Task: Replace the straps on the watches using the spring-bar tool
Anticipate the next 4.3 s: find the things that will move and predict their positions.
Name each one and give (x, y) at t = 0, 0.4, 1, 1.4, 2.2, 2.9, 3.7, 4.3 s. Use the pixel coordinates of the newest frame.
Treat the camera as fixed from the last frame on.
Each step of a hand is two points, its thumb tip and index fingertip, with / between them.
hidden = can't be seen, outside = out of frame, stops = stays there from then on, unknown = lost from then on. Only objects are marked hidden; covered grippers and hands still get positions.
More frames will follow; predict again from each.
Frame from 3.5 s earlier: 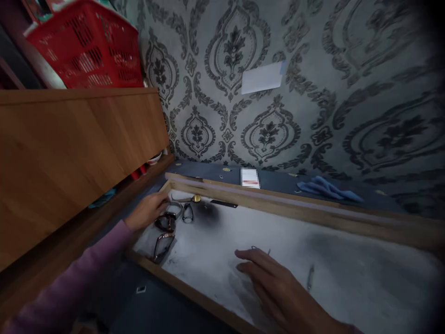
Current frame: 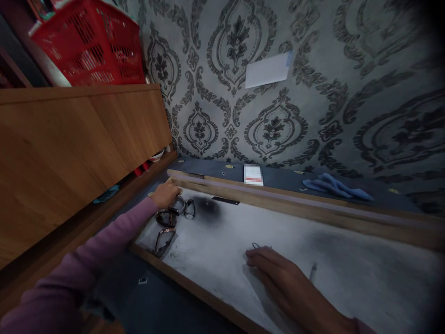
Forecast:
square silver-rimmed watch: (178, 205) (187, 203) stops
dark gray watch: (189, 210) (199, 212) stops
left hand: (179, 198)/(179, 194) (183, 196)/(182, 191) (175, 206)/(174, 201) (169, 191)/(167, 187) (172, 198)/(170, 192) (173, 197)/(170, 191) (172, 201)/(170, 195) (170, 194)/(167, 188)
right hand: (257, 266)/(245, 267) (256, 264)/(245, 267) (256, 263)/(246, 265) (259, 263)/(247, 266) (262, 264)/(249, 269) (264, 264)/(250, 268) (267, 260)/(255, 266) (270, 261)/(257, 264)

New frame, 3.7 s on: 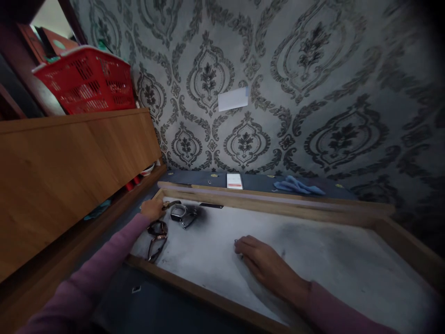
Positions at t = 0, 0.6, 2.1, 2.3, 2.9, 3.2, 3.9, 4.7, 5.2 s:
gold watch with dark strap: (166, 205) (165, 204) (177, 210) (187, 220) (196, 223) (199, 223) (208, 225) (205, 221) (205, 229)
left hand: (164, 210)/(162, 205) (161, 204)/(159, 199) (175, 215)/(175, 219) (185, 227)/(188, 222) (196, 229)/(197, 236) (200, 230)/(199, 237) (196, 223)/(199, 224) (197, 225)/(201, 225) (199, 228)/(201, 234)
right hand: (246, 252)/(238, 259) (249, 252)/(239, 257) (188, 234)/(189, 233) (191, 215)/(186, 220) (199, 220)/(199, 219) (197, 219)/(200, 225) (206, 211)/(205, 220) (202, 219)/(205, 216) (197, 226)/(201, 226)

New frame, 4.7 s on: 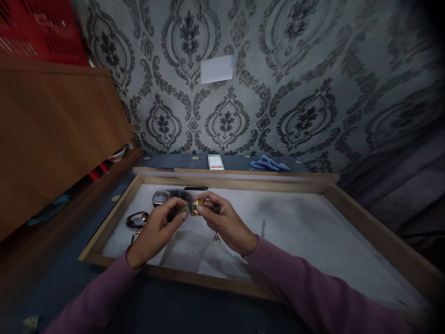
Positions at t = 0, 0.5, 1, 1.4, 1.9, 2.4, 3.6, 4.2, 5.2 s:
gold watch with dark strap: (197, 207) (197, 214) (195, 218) (198, 215) (194, 217) (194, 220) (203, 214) (206, 211) (205, 211)
left hand: (188, 212)/(192, 211) (189, 215)/(191, 221) (189, 208)/(189, 213) (195, 211)/(189, 221) (195, 216)/(186, 224) (192, 217)/(188, 225) (186, 213)/(190, 215) (204, 222)/(208, 219) (214, 220)/(208, 218)
right hand: (195, 205)/(195, 201) (190, 214)/(192, 212) (186, 224)/(189, 218) (189, 218)/(194, 208) (187, 219)/(190, 211) (189, 216)/(190, 212) (201, 196)/(196, 202) (203, 194)/(197, 207) (213, 202)/(217, 203)

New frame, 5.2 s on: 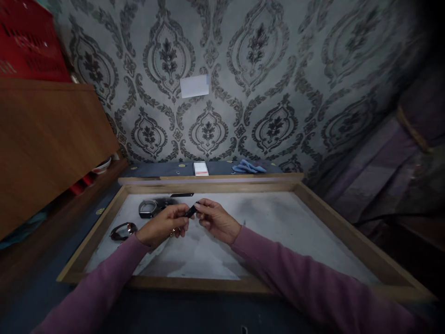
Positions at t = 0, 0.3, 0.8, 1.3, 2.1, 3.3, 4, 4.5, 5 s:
gold watch with dark strap: (188, 214) (203, 211) (201, 209) (191, 206) (199, 211) (204, 213) stops
thin metal spring-bar tool: (245, 224) (245, 224) (245, 224) (245, 224) hidden (216, 212) stops
left hand: (196, 222)/(192, 221) (193, 202)/(192, 208) (200, 215)/(205, 208) (198, 205)/(193, 212) (207, 210)/(201, 212) (212, 210)/(207, 216) (213, 210)/(206, 215) (210, 207)/(205, 213) (212, 210)/(206, 215)
right hand: (194, 206)/(199, 207) (198, 203)/(197, 201) (205, 192)/(199, 205) (225, 195)/(224, 194) (254, 230)/(254, 235) (215, 216)/(210, 212) (215, 219)/(208, 213) stops

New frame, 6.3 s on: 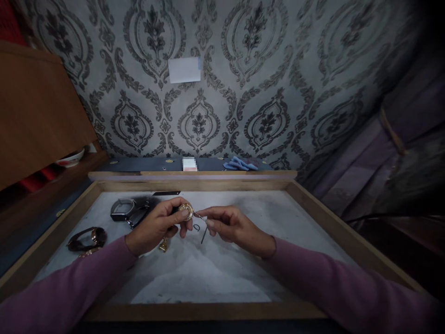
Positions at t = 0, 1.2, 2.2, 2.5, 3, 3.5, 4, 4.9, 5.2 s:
gold watch with dark strap: (186, 212) (186, 214) (187, 219) (188, 220) stops
thin metal spring-bar tool: (201, 217) (203, 220) (203, 225) (203, 226) (202, 229) stops
left hand: (195, 210)/(190, 216) (195, 214)/(191, 221) (198, 216)/(192, 226) (197, 218)/(191, 228) (198, 220)/(193, 232) stops
right hand: (203, 222)/(192, 217) (204, 223)/(195, 222) (205, 226)/(195, 228) (203, 227)/(199, 229) (203, 230)/(199, 241) (203, 231)/(199, 241) (206, 232)/(197, 236) (202, 234)/(202, 246) (204, 231)/(199, 243)

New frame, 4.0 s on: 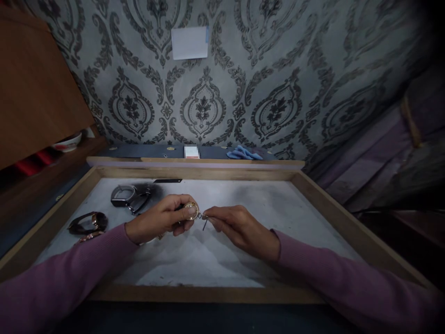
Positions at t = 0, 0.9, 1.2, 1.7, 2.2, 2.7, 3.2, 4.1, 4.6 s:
right hand: (210, 219)/(200, 223) (206, 221)/(205, 233) (208, 218)/(202, 230) stops

